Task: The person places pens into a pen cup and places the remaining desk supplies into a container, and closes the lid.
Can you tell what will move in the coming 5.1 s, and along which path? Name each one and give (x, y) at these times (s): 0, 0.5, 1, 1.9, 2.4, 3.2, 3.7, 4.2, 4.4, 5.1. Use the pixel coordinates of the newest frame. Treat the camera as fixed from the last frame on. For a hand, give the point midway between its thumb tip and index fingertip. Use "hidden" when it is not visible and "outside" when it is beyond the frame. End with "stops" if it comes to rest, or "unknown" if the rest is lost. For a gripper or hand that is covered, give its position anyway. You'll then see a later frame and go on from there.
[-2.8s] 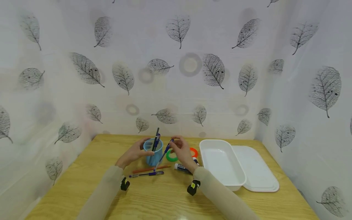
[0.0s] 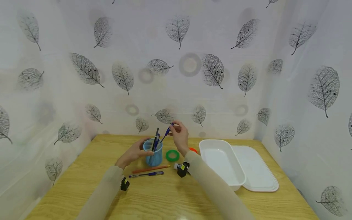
blue gel pen: (165, 136) (162, 140) (160, 142) (158, 144) stops
right hand: (170, 124) (165, 129) (161, 133) (159, 137) (158, 136) (159, 137) (161, 140) (162, 144) (162, 146) (160, 153)

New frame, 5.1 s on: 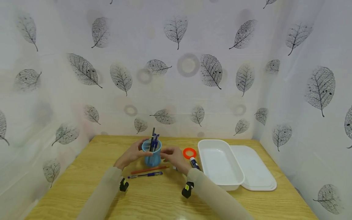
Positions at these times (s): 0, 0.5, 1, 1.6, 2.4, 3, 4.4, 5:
blue gel pen: (146, 175) (146, 175) (146, 175) (146, 178) (145, 183) (149, 177) (162, 159) (164, 152)
right hand: (159, 154) (156, 165) (155, 172) (157, 176) (157, 179) (158, 172) (165, 145) (167, 137)

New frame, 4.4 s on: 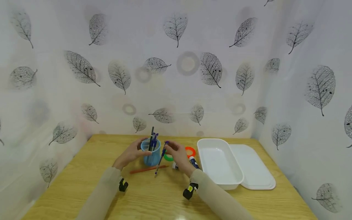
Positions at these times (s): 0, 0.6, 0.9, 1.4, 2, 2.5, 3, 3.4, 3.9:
blue gel pen: (161, 158) (163, 151) (164, 148) (166, 137) (163, 133) (161, 135) (159, 140) (158, 142) (157, 144)
right hand: (164, 145) (166, 136) (168, 133) (170, 125) (167, 121) (163, 124) (160, 129) (159, 133) (158, 134)

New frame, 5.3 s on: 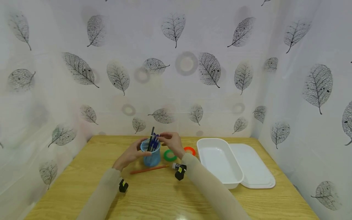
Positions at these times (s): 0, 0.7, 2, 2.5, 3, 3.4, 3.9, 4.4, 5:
orange pencil: (149, 169) (149, 169) (149, 169) (149, 171) (149, 172) (149, 173) (150, 168) (152, 166) (158, 158)
right hand: (158, 136) (163, 144) (162, 168) (162, 169) (162, 170) (161, 169) (160, 160) (161, 155) (162, 145)

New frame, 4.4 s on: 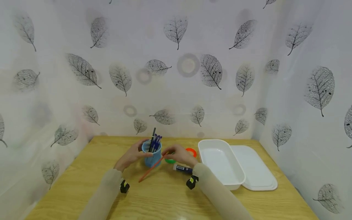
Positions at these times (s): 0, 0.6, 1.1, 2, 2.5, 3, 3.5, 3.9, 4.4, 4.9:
orange pencil: (153, 167) (160, 159) (164, 151) (168, 142) (169, 136) (167, 136) (163, 138) (161, 143) stops
right hand: (162, 156) (163, 146) (168, 136) (172, 127) (175, 122) (171, 123) (166, 125) (162, 130) stops

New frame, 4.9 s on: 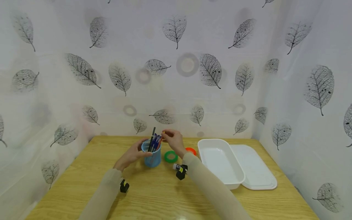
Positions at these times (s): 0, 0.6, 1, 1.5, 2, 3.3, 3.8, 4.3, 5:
left hand: (150, 146) (151, 146) (149, 141) (147, 138) (152, 136) (178, 152) (182, 158) (183, 163) (183, 169)
right hand: (161, 133) (167, 135) (173, 136) (186, 136) (204, 137) (233, 150) (234, 155) stops

